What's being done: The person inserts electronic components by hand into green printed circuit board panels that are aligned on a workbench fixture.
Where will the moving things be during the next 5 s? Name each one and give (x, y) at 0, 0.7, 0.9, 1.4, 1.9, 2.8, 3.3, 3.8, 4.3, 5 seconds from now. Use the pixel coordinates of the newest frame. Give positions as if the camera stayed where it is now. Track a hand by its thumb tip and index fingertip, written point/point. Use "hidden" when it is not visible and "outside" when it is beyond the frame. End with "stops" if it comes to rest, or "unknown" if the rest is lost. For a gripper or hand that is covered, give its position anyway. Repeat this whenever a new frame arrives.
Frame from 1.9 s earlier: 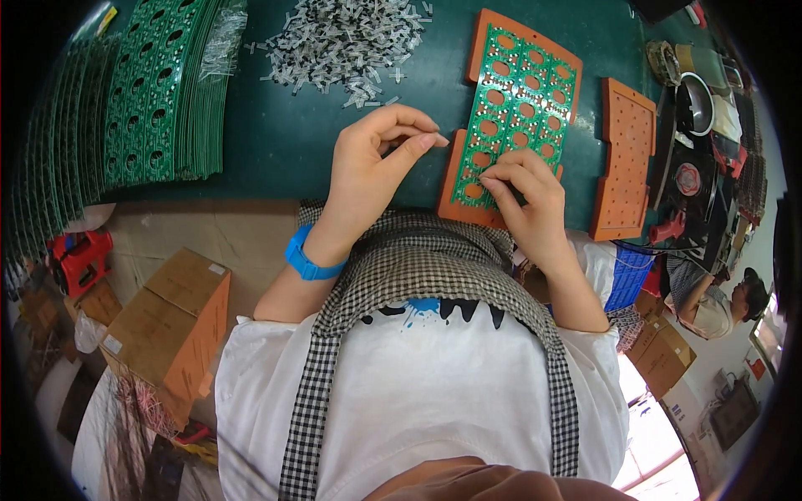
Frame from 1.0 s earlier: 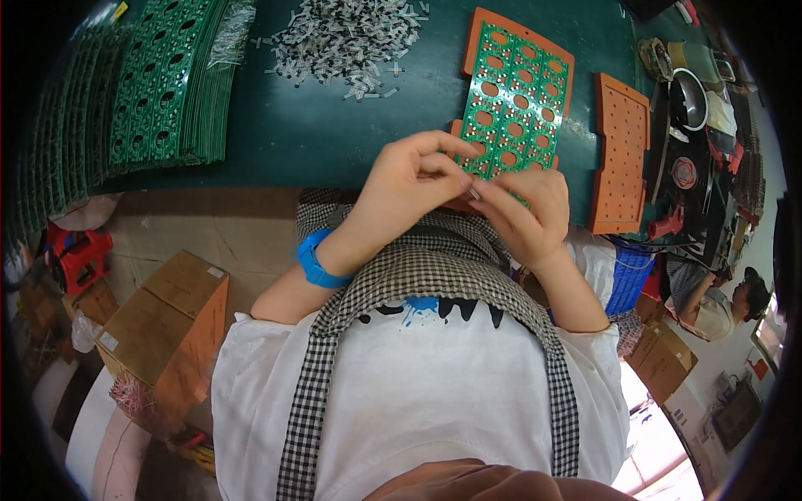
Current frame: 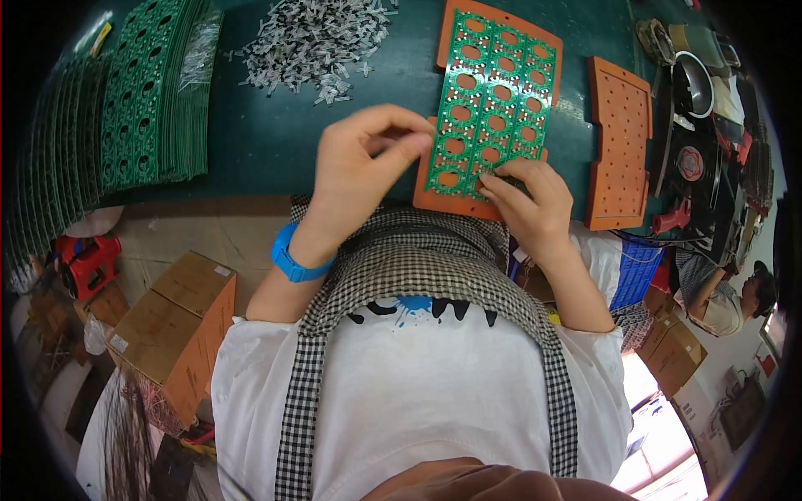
small grey and black component: (434, 138) (453, 237) (463, 298) (475, 463) (418, 170) (495, 157) (496, 144) (492, 145) hidden hidden
small grey and black component: hidden hidden hidden hidden hidden hidden hidden (421, 110) (446, 124) (503, 113)
left hand: (416, 135)/(418, 119) (484, 340)/(523, 335) (521, 414)/(521, 394) (478, 434)/(451, 429) (401, 175)/(414, 143) (437, 157)/(440, 126) (345, 88)/(338, 79) (412, 110)/(415, 95) (436, 119)/(442, 97) (398, 111)/(401, 88)
right hand: (491, 188)/(490, 177) (505, 173)/(506, 164) (501, 169)/(502, 164) (497, 170)/(501, 165) (498, 172)/(501, 166) (504, 159)/(503, 153) (503, 150)/(506, 143) (504, 165)/(501, 143) (446, 145)/(454, 121) (512, 114)/(516, 108)

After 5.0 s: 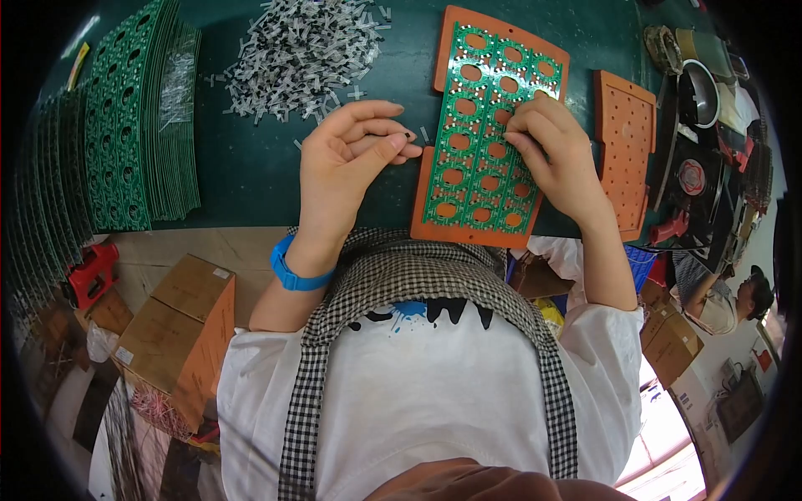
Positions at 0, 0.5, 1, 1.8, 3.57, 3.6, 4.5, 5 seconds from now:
small grey and black component: (411, 135) (422, 140) (458, 164) (491, 133) (510, 97) (510, 97) (511, 100) (503, 106)
left hand: (396, 137)/(398, 110) (413, 148)/(411, 115) (446, 170)/(446, 130) (465, 163)/(472, 123) (416, 133)/(422, 130) (416, 134)/(421, 131) (421, 136)/(426, 133) (428, 136)/(432, 133)
right hand: (514, 134)/(519, 129) (512, 137)/(519, 132) (503, 159)/(507, 137) (504, 129)/(506, 120) (518, 102)/(523, 99) (518, 102)/(522, 99) (517, 104)/(522, 97) (516, 120)/(511, 97)

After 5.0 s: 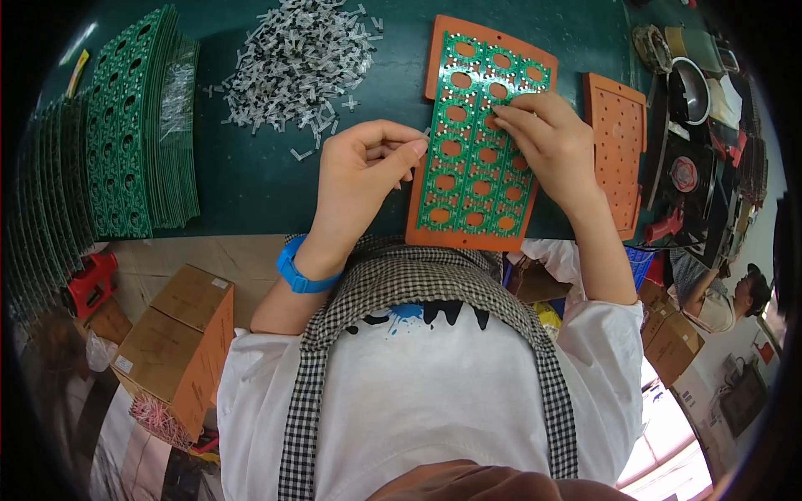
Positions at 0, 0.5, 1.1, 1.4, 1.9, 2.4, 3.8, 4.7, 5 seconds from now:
small grey and black component: (426, 134) (457, 153) (514, 64) (512, 48) (507, 74) (502, 77) hidden hidden hidden
small grey and black component: hidden hidden hidden hidden (389, 123) (423, 134) (510, 51) hidden hidden
small grey and black component: hidden hidden hidden hidden hidden hidden (424, 107) (480, 143) (538, 66)
left hand: (421, 143)/(425, 140) (447, 163)/(457, 148) (413, 153)/(418, 142) (403, 151)/(399, 147) (383, 123)/(392, 122) (412, 135)/(420, 131) (416, 118)/(417, 105) (457, 137)/(454, 110) (340, 100)/(329, 85)
right hand: (507, 125)/(501, 103) (470, 161)/(472, 146) (522, 69)/(523, 65) (519, 51)/(520, 48) (513, 78)/(515, 74) (507, 91)/(513, 80) (517, 51)/(518, 48) (498, 139)/(496, 123) (547, 68)/(549, 64)

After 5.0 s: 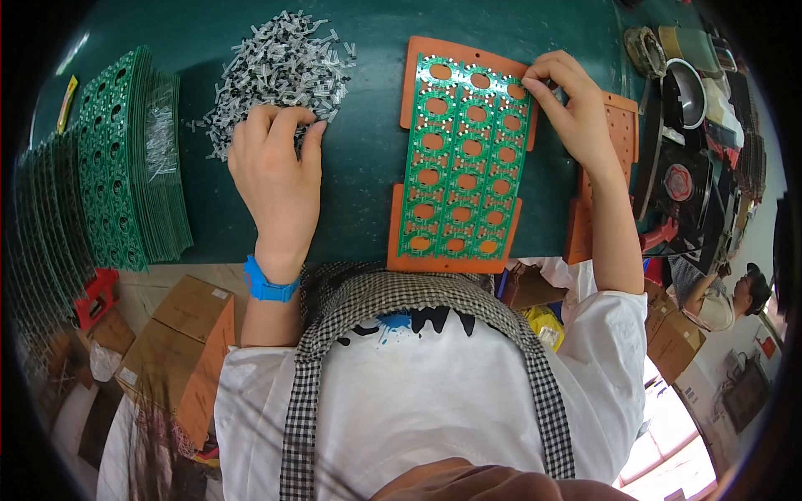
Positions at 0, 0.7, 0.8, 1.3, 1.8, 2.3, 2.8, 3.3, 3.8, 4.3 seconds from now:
small grey and black component: hidden hidden hidden (315, 122) (443, 182) (519, 106) (518, 105) (513, 108) hidden hidden
small grey and black component: hidden hidden hidden hidden hidden hidden (366, 157) (416, 180) (460, 207) (515, 136)
left hand: (320, 128)/(307, 114) (319, 137)/(311, 128) (319, 139)/(312, 130) (316, 134)/(308, 127) (427, 181)/(423, 132) (334, 161)/(326, 151) (355, 164)/(358, 150) (400, 185)/(408, 167) (452, 216)/(457, 161) (320, 160)/(311, 148)
right hand: (532, 81)/(533, 76) (532, 78)/(532, 74) (528, 81)/(528, 76) (527, 86)/(527, 73) (451, 182)/(452, 161) (527, 109)/(529, 102) (526, 109)/(529, 103) (519, 114)/(523, 107) (467, 215)/(467, 195) (525, 138)/(527, 134)

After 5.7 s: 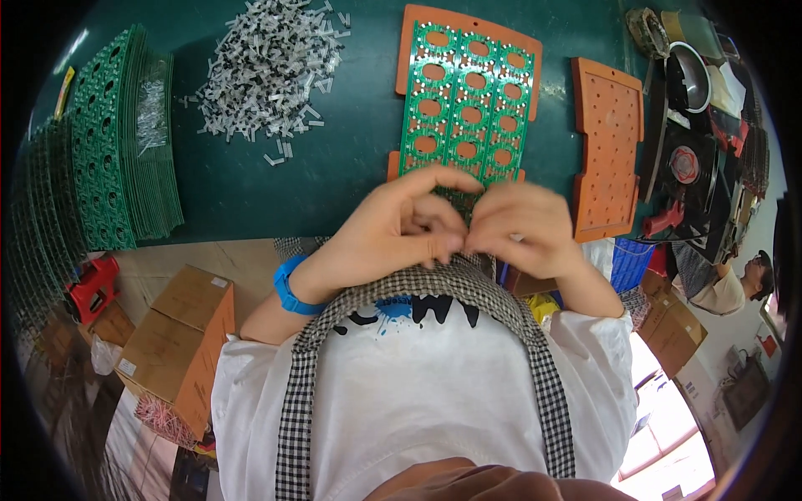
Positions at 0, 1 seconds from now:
small grey and black component: (465, 245) (509, 146)
left hand: (458, 247)/(474, 192) (318, 125)/(311, 116)
right hand: (476, 236)/(476, 226) (516, 153)/(525, 142)

